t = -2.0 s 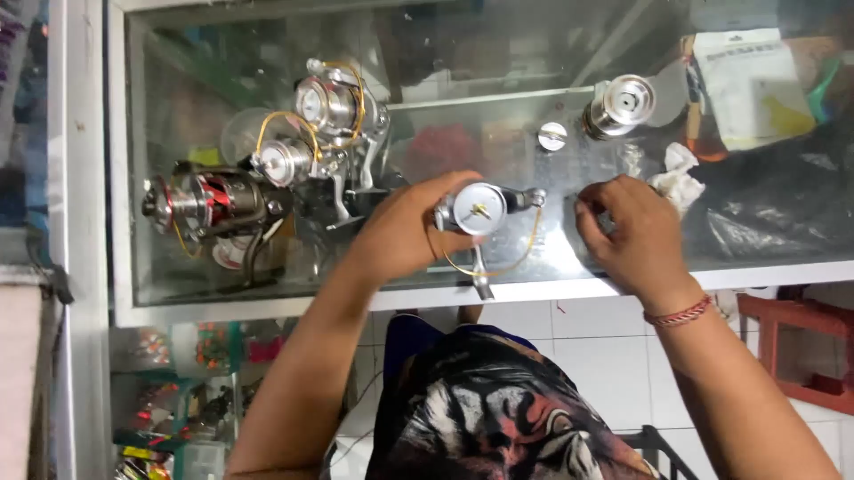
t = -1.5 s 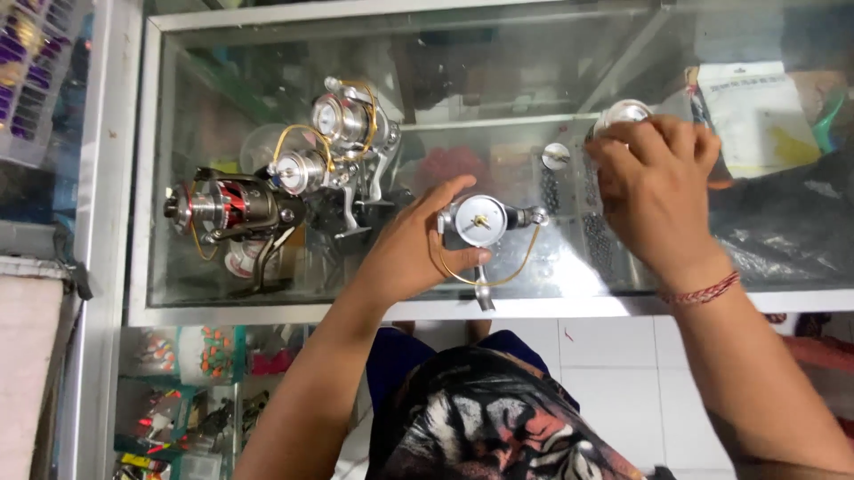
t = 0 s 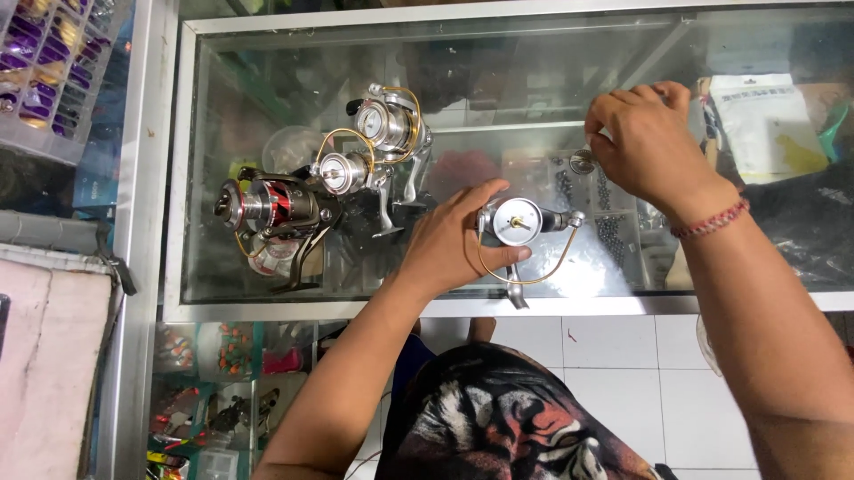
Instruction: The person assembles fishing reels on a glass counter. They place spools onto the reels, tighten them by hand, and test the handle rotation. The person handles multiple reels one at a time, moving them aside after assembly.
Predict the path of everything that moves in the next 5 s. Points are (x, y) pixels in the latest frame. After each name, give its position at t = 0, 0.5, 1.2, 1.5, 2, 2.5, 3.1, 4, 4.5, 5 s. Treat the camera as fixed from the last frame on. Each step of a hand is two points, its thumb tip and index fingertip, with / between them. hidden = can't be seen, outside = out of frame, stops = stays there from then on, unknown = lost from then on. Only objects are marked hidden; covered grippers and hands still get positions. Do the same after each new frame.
small metal bearing: hidden hidden hidden hidden hidden hidden hidden (572, 228) (515, 228) (519, 231)
left hand: (526, 252)/(506, 181) (510, 246)/(509, 205) (512, 251)/(502, 193) (511, 250)/(501, 192) (512, 253)/(500, 199) (517, 254)/(508, 196) (516, 254)/(508, 197) (514, 255)/(504, 205) (512, 250)/(507, 204) (515, 252)/(507, 197)
right hand: (601, 137)/(601, 142) (594, 217)/(579, 211) (591, 218)/(574, 217) (583, 227)/(577, 229) (575, 225)/(574, 217) (574, 225)/(575, 215) (573, 236)/(573, 219) (573, 232)/(573, 221) (521, 247)/(518, 230) (520, 239)/(520, 226)

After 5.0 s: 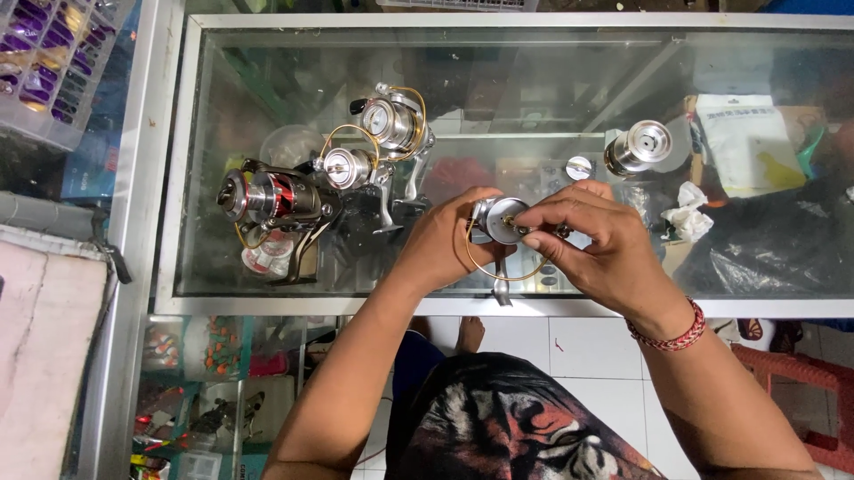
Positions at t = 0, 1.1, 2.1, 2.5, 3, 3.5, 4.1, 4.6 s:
silver fishing reel body with gold bail: (500, 228) (502, 232) (504, 232) (514, 234) (515, 236) (516, 236) (505, 236) (503, 235)
tiny dark washer: hidden hidden hidden (576, 222) (577, 218) (578, 213) (522, 234) hidden
right hand: (520, 235)/(520, 223) (515, 236)/(524, 223) (510, 238)/(520, 213) (600, 222)/(582, 206) (582, 225)/(575, 220) (583, 215)/(579, 210) (529, 239)/(522, 234) (526, 241)/(521, 234)

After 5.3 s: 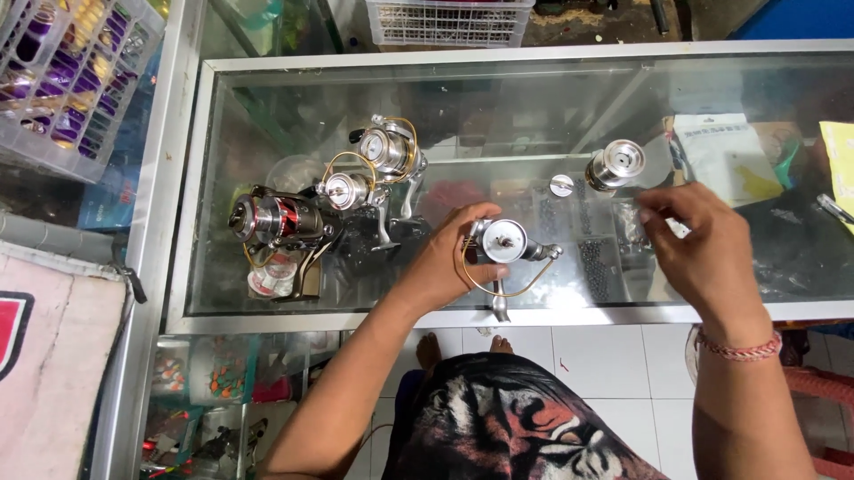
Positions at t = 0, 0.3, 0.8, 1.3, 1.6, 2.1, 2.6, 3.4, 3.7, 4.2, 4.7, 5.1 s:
silver fishing reel body with gold bail: (503, 249) (505, 250) (505, 250) (486, 251) (484, 252) (484, 250) (480, 251) (479, 251) (477, 252) (477, 254) (478, 256) (480, 260)
silver reel spool: (615, 164) (616, 165) (623, 168) (518, 256) (516, 256) (527, 254) (519, 255) (517, 258) (509, 258) (508, 252) stops
right hand: (644, 214)/(640, 203) (608, 184)/(624, 147) (608, 172)/(622, 137) (514, 269)/(507, 227) (507, 270)/(504, 229) (513, 269)/(529, 225) (510, 264)/(522, 225) (509, 263)/(515, 231) (500, 264)/(504, 234) (503, 260)/(506, 223) (500, 276)/(517, 219) (513, 273)/(528, 224)

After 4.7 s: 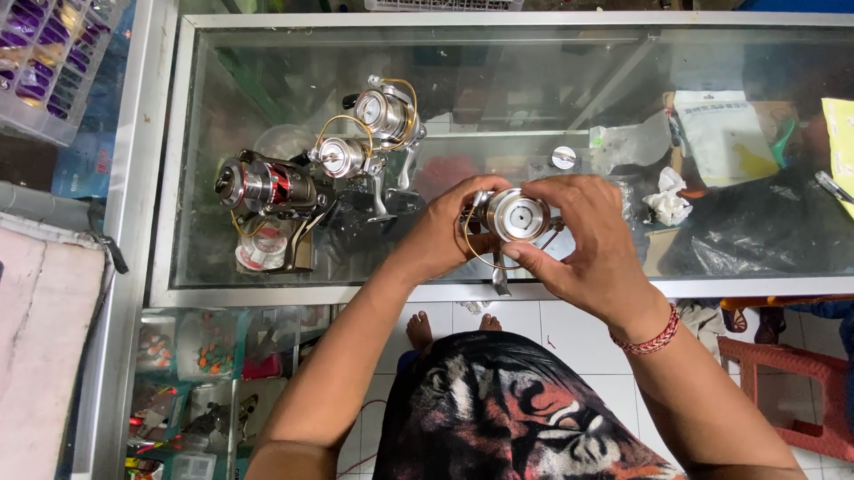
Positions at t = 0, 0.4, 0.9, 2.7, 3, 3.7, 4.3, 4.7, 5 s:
silver fishing reel body with gold bail: (480, 227) (483, 231) (487, 232) (500, 233) stops
right hand: (505, 245)/(525, 185) (520, 241)/(537, 190) (531, 241)/(539, 196) (566, 206)/(551, 171) (569, 202)/(556, 187) (563, 221)/(559, 202) (556, 222)/(558, 203) (563, 223)/(568, 200) (566, 221)/(567, 198)

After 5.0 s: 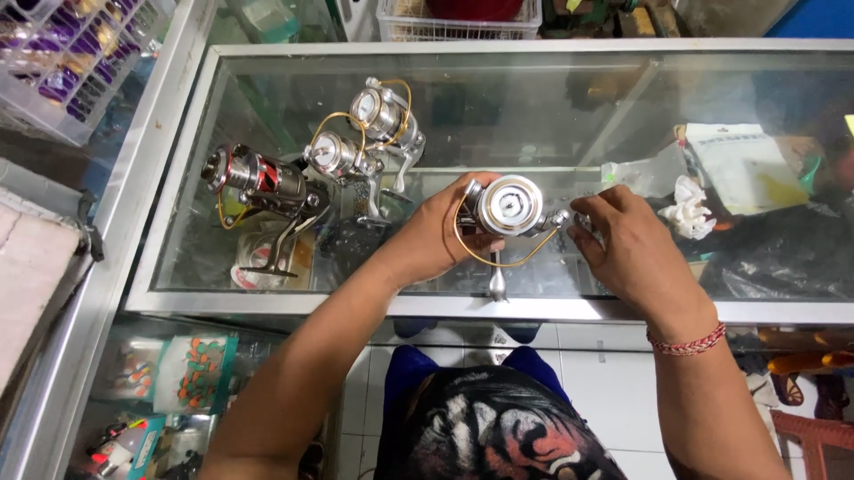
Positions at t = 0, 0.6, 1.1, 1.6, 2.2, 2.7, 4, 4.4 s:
round silver drag knob: hidden (581, 218) (547, 201) (520, 202) (513, 201) (551, 170) (514, 206) (520, 210)
right hand: (573, 229)/(573, 206) (578, 223)/(572, 203) (534, 219)/(530, 178) (513, 220)/(503, 193) (518, 222)/(510, 209) (546, 200)/(538, 158) (521, 237)/(506, 199) (528, 252)/(505, 198)

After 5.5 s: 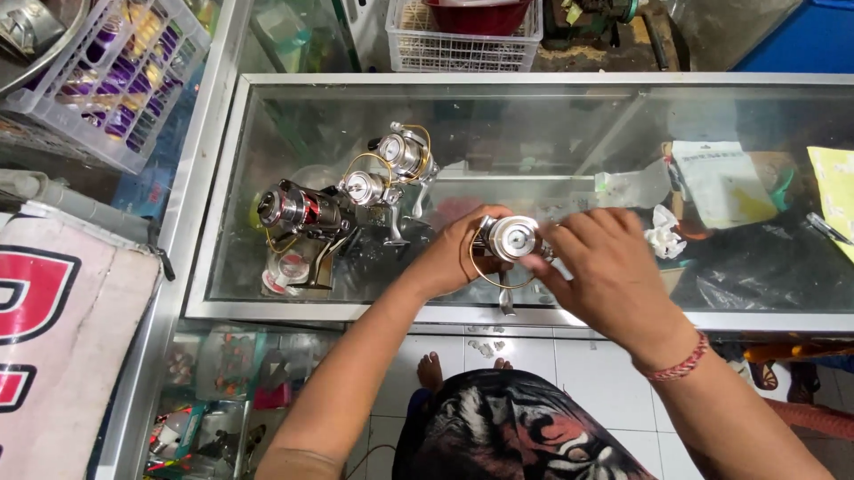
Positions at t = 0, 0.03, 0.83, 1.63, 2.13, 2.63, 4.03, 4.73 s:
round silver drag knob: (543, 247) (553, 240) (563, 230) (563, 230) (563, 230) (563, 230) (563, 230) (561, 241)
crumpled white tissue: (664, 233) (664, 233) (650, 217) (518, 209) (638, 216) hidden (641, 228) (641, 228)
left hand: (516, 269)/(514, 217) (516, 269)/(513, 216) (520, 272)/(504, 196) (526, 270)/(509, 212) (515, 269)/(509, 218) (512, 259)/(514, 212) (516, 258)/(516, 207) (509, 261)/(510, 201)
right hand: (528, 265)/(537, 234) (536, 262)/(547, 238) (635, 228)/(632, 205) (530, 228)/(520, 224) (638, 225)/(626, 208) (563, 256)/(551, 208) (576, 259)/(574, 228) (565, 255)/(555, 234)

